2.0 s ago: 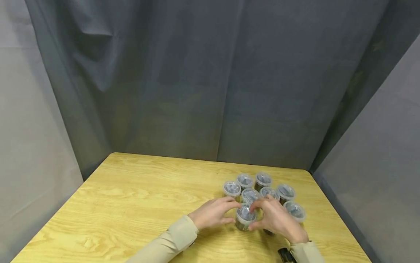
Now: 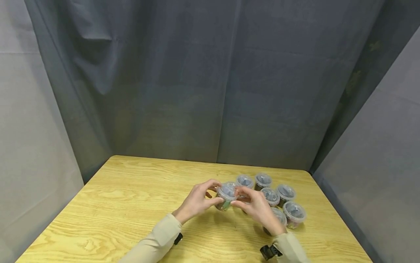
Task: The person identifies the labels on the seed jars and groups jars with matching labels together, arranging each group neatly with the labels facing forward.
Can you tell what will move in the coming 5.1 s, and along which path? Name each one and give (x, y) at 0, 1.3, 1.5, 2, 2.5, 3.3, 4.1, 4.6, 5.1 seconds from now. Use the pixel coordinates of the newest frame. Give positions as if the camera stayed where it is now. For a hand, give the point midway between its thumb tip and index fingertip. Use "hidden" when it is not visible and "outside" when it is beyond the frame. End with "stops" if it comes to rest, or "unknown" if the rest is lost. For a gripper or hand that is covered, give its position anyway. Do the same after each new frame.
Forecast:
clear seed jar with teal label: (227, 196) (216, 188) (216, 188) (213, 187) (213, 186) (212, 186) (213, 184) (210, 182) (201, 181)
left hand: (229, 190) (220, 187) (218, 187) (216, 188) (215, 187) (216, 187) (216, 187) (214, 184) (204, 178)
right hand: (239, 199) (231, 190) (231, 190) (228, 189) (229, 189) (228, 189) (228, 186) (224, 183) (214, 181)

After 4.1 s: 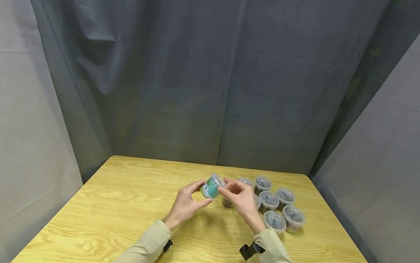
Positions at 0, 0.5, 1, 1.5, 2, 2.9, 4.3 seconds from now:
clear seed jar with teal label: (213, 186) (209, 184) (201, 183) (184, 183) (168, 176) (159, 177) (162, 177)
left hand: (216, 189) (213, 186) (203, 180) (189, 180) (173, 177) (164, 176) (170, 172)
right hand: (228, 188) (224, 185) (213, 183) (196, 183) (178, 175) (175, 179) (188, 176)

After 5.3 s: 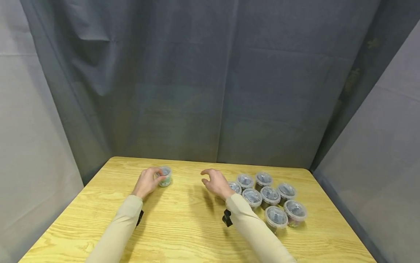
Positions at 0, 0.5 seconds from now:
right hand: (207, 175) (217, 174)

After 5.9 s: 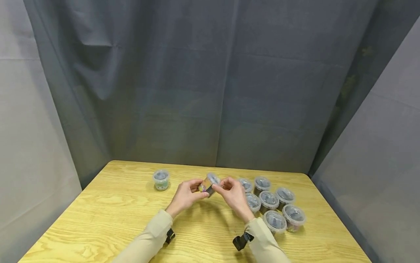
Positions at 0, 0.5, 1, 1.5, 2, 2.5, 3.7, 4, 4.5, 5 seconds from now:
clear seed jar with orange label: (210, 185) (209, 184) (211, 183) (211, 182) (210, 183) (211, 184) (206, 183) (201, 181) (193, 187) (183, 195)
left hand: (212, 185) (213, 187) (214, 185) (215, 185) (214, 184) (213, 184) (210, 184) (205, 183) (196, 177) (187, 187)
right hand: (222, 185) (223, 185) (225, 184) (224, 184) (224, 183) (225, 183) (221, 183) (215, 180) (206, 185) (194, 192)

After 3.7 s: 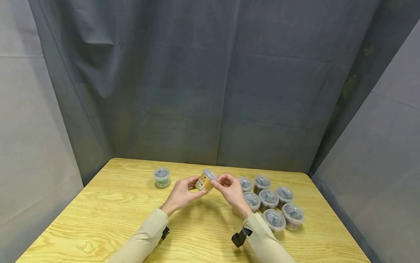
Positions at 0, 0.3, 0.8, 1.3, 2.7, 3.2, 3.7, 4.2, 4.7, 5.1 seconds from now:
clear seed jar with orange label: (206, 181) (201, 179) (193, 184) (183, 193) (156, 195) stops
left hand: (210, 182) (205, 181) (196, 175) (187, 185) (160, 196) (159, 194) (159, 194) (170, 187) (186, 187) (201, 188)
right hand: (220, 181) (215, 178) (206, 183) (194, 190) (168, 193) (168, 190) (168, 190) (176, 186) (195, 188) (210, 190)

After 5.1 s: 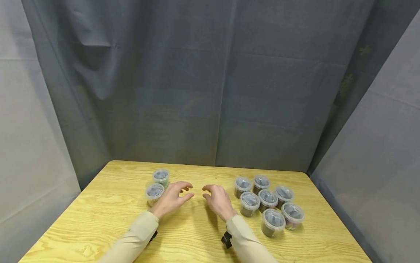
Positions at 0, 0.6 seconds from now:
left hand: (200, 189) (219, 192)
right hand: (209, 191) (234, 187)

